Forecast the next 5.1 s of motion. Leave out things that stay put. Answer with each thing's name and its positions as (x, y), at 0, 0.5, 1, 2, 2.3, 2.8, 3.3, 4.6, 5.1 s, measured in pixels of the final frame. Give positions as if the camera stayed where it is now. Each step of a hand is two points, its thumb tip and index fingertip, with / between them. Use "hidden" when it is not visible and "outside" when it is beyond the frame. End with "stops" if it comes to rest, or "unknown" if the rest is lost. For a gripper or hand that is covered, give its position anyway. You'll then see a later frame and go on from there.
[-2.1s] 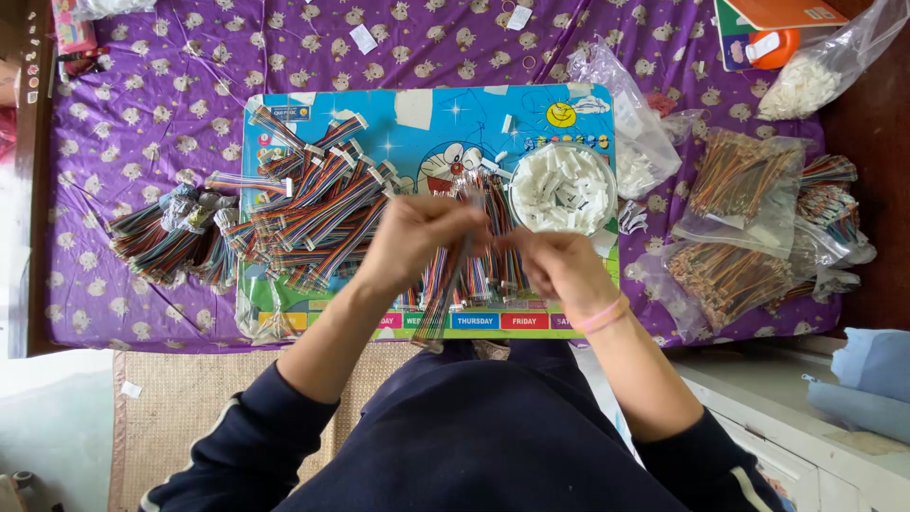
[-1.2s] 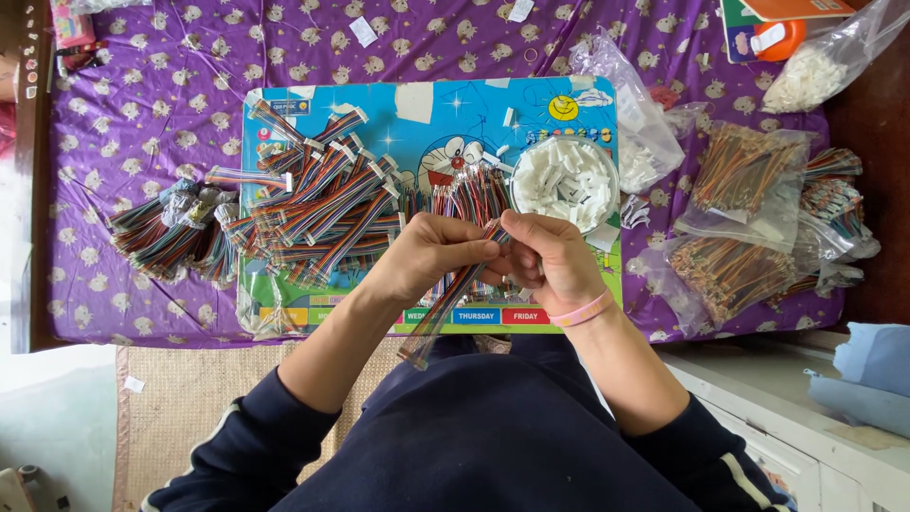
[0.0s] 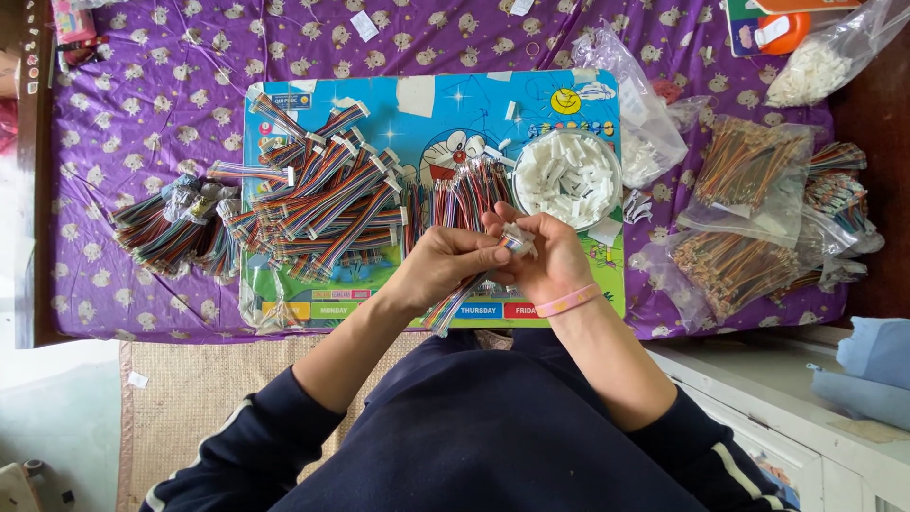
multicolored ribbon cable: (461, 292) (445, 288) (437, 284) (433, 280) (428, 284) (419, 282) (412, 277) (422, 294) (419, 279)
small white connector housing: (515, 239) (500, 243) (499, 232) (494, 246) (491, 252) (497, 254) (496, 258) stops
left hand: (516, 255)/(519, 261) (495, 256)/(498, 268) (487, 252)/(486, 266) (484, 260)/(491, 266) (487, 273)/(493, 274) (480, 275)/(486, 276) (481, 275)/(483, 277) (481, 273)/(485, 283) (479, 265)/(486, 272)
right hand: (518, 220)/(497, 206) (501, 228)/(499, 221) (502, 237)/(488, 218) (498, 252)/(483, 231) (495, 270)/(482, 246) (506, 259)/(494, 243) (505, 264)/(494, 248) (493, 268)/(492, 257) (487, 267)/(491, 260)

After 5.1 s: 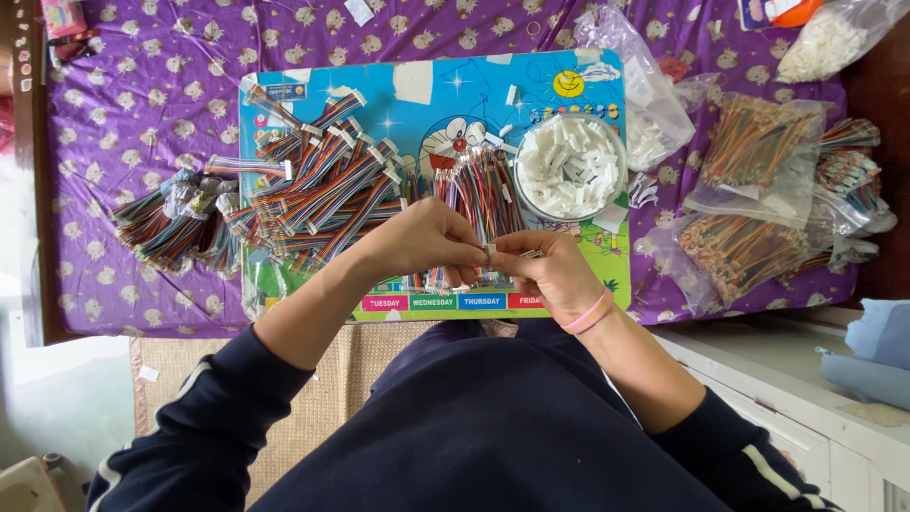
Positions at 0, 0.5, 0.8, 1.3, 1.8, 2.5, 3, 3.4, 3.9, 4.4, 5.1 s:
multicolored ribbon cable: (419, 273) (422, 270) (418, 280) (420, 277) (426, 271) (426, 259) (425, 256) (427, 256) (420, 241) (423, 220) (418, 224)
small white connector housing: (492, 253) (496, 242) (496, 246) (500, 247) (500, 242) (502, 239) (500, 238) (501, 242) (500, 232) (509, 220) (499, 224)
left hand: (480, 258)/(487, 265) (471, 238)/(480, 257) (477, 246)/(490, 266) (481, 246)/(492, 266) (493, 241)/(492, 267) (484, 248)/(491, 268) (482, 242)/(491, 259) (485, 244)/(486, 266) (488, 232)/(476, 248) (486, 230)/(472, 233) (480, 238)/(474, 244)
right hand: (488, 259)/(492, 251) (499, 248)/(495, 238) (499, 253)/(493, 241) (505, 255)/(497, 245) (499, 249)/(498, 238) (500, 245)/(501, 235) (498, 245)/(500, 236) (495, 250)/(497, 241) (497, 238)/(498, 226) (507, 224)/(505, 218) (498, 230)/(496, 225)

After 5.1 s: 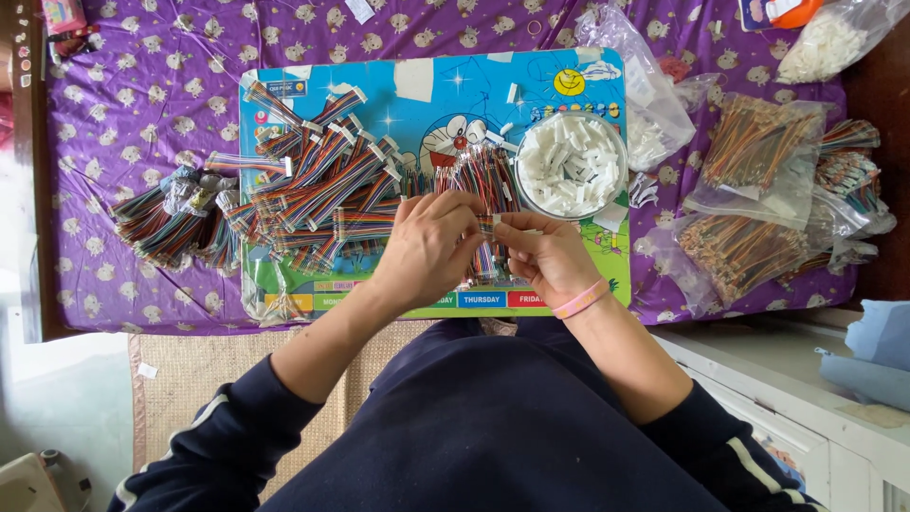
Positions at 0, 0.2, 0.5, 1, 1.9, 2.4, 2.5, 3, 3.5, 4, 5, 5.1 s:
multicolored ribbon cable: (415, 223) (336, 199) hidden hidden hidden hidden hidden hidden hidden hidden hidden hidden
multicolored ribbon cable: hidden hidden (444, 223) (453, 226) (457, 174) (456, 173) (447, 186) (455, 199) (469, 279) (472, 283) (456, 290) (451, 293)
left hand: (477, 237)/(471, 243) (391, 192)/(390, 182) (455, 265)/(426, 263) (443, 223)/(455, 245) (487, 243)/(506, 254) (481, 227)/(496, 221) (467, 201)/(481, 207) (439, 138)/(458, 139) (519, 237)/(514, 256) (516, 241)/(519, 248) (505, 246)/(505, 248) (501, 248)/(501, 252)
right hand: (495, 229)/(493, 224) (504, 227)/(499, 243) (489, 249)/(496, 272) (470, 264)/(462, 273) (485, 258)/(480, 261) (483, 255)/(488, 268) (480, 261)/(485, 274) (481, 282)/(480, 291) (515, 201)/(499, 203) (514, 191)/(519, 226) (508, 198)/(521, 251) (506, 196)/(522, 258)

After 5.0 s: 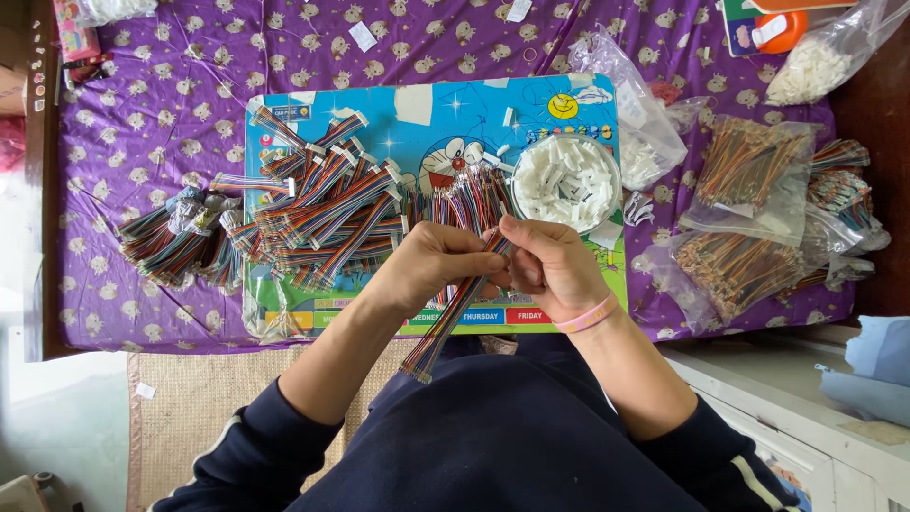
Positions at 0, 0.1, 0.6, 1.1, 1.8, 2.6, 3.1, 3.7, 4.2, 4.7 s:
multicolored ribbon cable: (455, 304) (450, 307) (443, 299) (445, 293) (449, 299) (431, 297) (429, 290) (427, 288) stops
left hand: (503, 261)/(503, 263) (499, 263)/(500, 267) (501, 253)/(503, 257) (498, 248)/(500, 253) (498, 275)/(505, 274) (488, 292)/(490, 293) stops
right hand: (506, 215)/(519, 266) (503, 212)/(519, 273) (511, 208)/(487, 244) (511, 208)/(499, 260) (512, 225)/(506, 237) (512, 270)/(503, 255) stops

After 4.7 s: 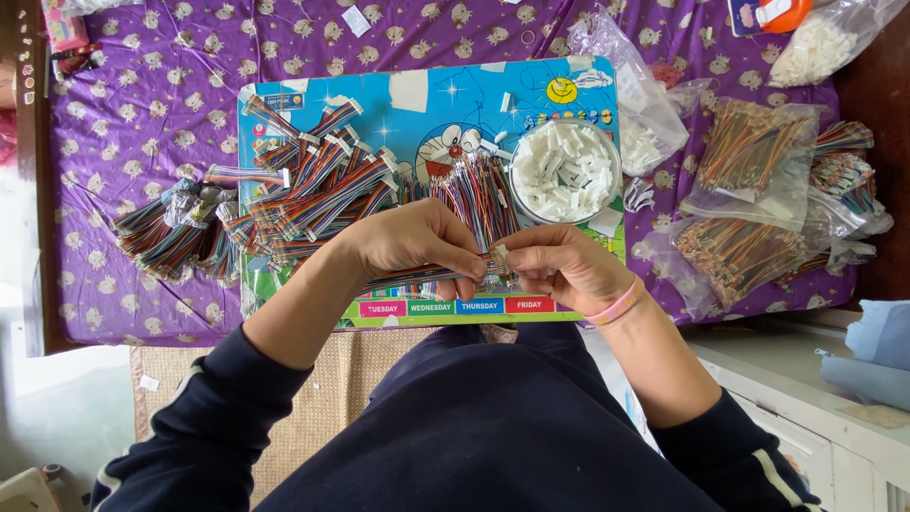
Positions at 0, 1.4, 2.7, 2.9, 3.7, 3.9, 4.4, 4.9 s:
multicolored ribbon cable: (421, 273) (419, 276) (422, 265) (419, 263) (419, 243) (419, 229) stops
small white connector housing: (502, 256) (499, 258) (496, 247) (495, 248) (505, 229) stops
left hand: (484, 275)/(486, 276) (487, 271)/(485, 277) (484, 251)/(488, 268) (484, 250)/(492, 267) (492, 241)/(489, 218) (487, 231)/(491, 231) (488, 239)/(478, 243) (487, 235)/(476, 247)
right hand: (511, 262)/(498, 244) (500, 265)/(496, 254) (490, 251)/(492, 242) (490, 254)/(490, 245) (506, 234)/(502, 223) (512, 230)/(501, 223) (514, 229)/(506, 223) (500, 233)/(500, 228)

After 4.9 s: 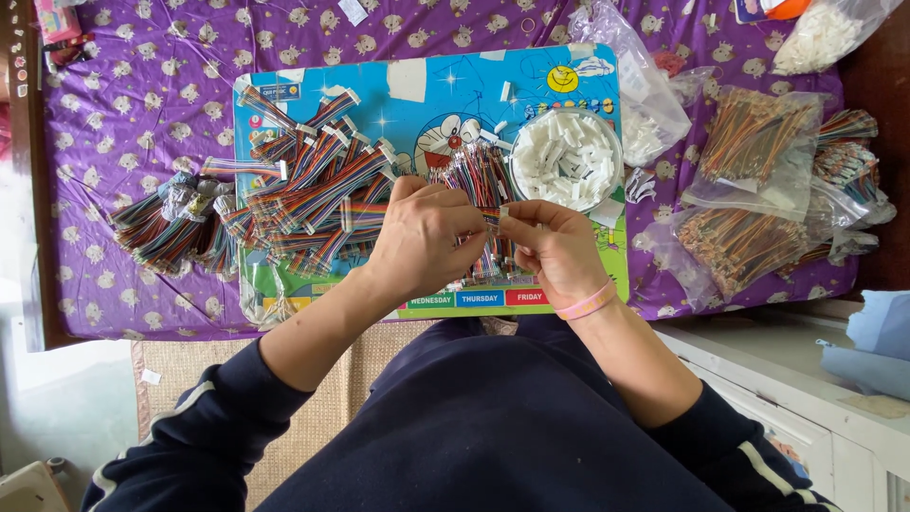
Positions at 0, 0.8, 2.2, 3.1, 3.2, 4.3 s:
multicolored ribbon cable: (422, 215) (320, 216) (328, 216) stops
multicolored ribbon cable: hidden hidden (457, 208) (461, 289) (455, 288) (444, 280)
small white connector housing: (503, 215) (342, 163) stops
left hand: (486, 226)/(475, 238) (345, 183)/(340, 185) (453, 171)/(470, 181) (519, 235)/(515, 253) (515, 234)/(514, 247) (497, 258)/(502, 264)
right hand: (499, 223)/(499, 218) (484, 273)/(513, 299) (490, 272)/(497, 284) (499, 204)/(486, 205) (504, 202)/(493, 205) (512, 232)/(496, 209)

